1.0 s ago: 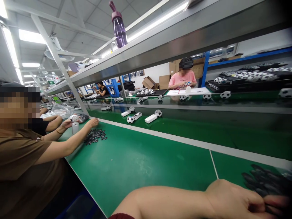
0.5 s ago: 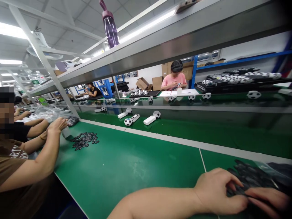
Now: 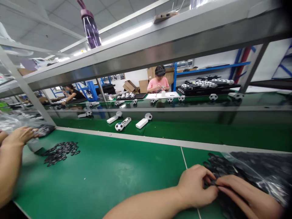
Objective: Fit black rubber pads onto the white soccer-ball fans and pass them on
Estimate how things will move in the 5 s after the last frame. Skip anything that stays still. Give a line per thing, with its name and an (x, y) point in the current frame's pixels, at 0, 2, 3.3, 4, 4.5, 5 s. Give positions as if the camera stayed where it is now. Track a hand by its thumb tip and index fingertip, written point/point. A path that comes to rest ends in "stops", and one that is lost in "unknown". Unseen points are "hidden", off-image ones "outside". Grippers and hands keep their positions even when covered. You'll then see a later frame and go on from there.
white soccer-ball handheld fan: (115, 117) (134, 130) (196, 197) (198, 199) (198, 198) (191, 191)
black pentagonal rubber pad: (213, 182) hidden (208, 196) (199, 209) (196, 207) (189, 199)
left hand: (217, 192)/(216, 183) (131, 138)/(127, 137) (196, 214)/(194, 177) outside/(200, 181) (207, 218)/(200, 183) (185, 198)/(187, 176)
right hand: (221, 192)/(216, 185) (221, 189)/(214, 188) (213, 204)/(212, 201) (201, 215)/(198, 192) (198, 213)/(193, 180) (220, 179)/(218, 176)

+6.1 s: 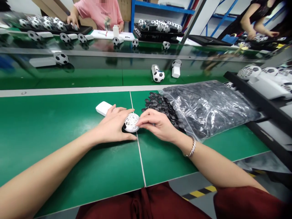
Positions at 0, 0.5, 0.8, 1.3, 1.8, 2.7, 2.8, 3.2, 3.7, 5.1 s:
white soccer-ball handheld fan: (125, 119) (128, 122) stops
black pentagonal rubber pad: (136, 126) (136, 131) (137, 132) (137, 131) (137, 131) (129, 135) (129, 134) (128, 133) stops
black pentagonal rubber pad: hidden hidden hidden hidden hidden hidden hidden hidden (151, 122) (139, 131)
left hand: (137, 139)/(135, 111) (140, 136)/(139, 116) (142, 135)/(140, 117) (141, 135)/(139, 118) (141, 137)/(140, 119) (136, 141)/(140, 119) (140, 141)/(139, 118) (136, 140)/(140, 122) stops
right hand: (140, 125)/(136, 125) (137, 132)/(139, 131) (137, 134)/(137, 115) (137, 133)/(136, 117) (140, 123)/(139, 116) (148, 116)/(146, 113) (149, 117)/(148, 114) (152, 118)/(149, 116) (153, 120)/(149, 123) (142, 130)/(141, 130)

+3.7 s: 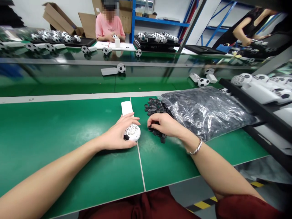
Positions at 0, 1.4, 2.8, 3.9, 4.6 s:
white soccer-ball handheld fan: (130, 126) (131, 127) (134, 122) stops
black pentagonal rubber pad: (150, 127) (139, 135) (129, 134) (122, 131) (121, 130)
left hand: (135, 143)/(140, 127) (135, 143)/(140, 127) (131, 139)/(137, 124) (129, 134)/(131, 120) (128, 134)/(133, 121)
right hand: (152, 125)/(148, 127) (141, 134)/(140, 134) (151, 124)/(148, 123) (153, 126)/(149, 124) (145, 124)/(143, 123)

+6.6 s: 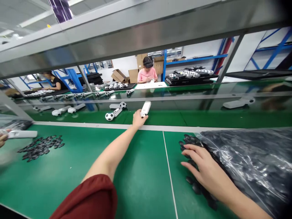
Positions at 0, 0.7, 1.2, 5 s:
white soccer-ball handheld fan: (146, 109) (262, 125) stops
left hand: (148, 118)/(143, 111) (142, 119)/(140, 118) (143, 121)/(141, 120) (132, 115)/(125, 110)

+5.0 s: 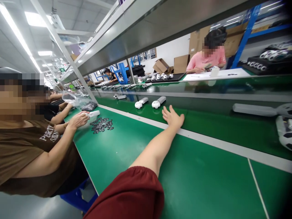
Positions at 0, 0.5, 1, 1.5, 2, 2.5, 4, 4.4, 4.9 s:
white soccer-ball handheld fan: (159, 102) (159, 102) (180, 106) hidden hidden hidden hidden hidden hidden
left hand: (182, 114)/(172, 106) (168, 110)/(162, 102) (173, 113)/(170, 103) (223, 206)/(240, 178) (213, 211)/(218, 198) outside/(269, 210) outside outside outside

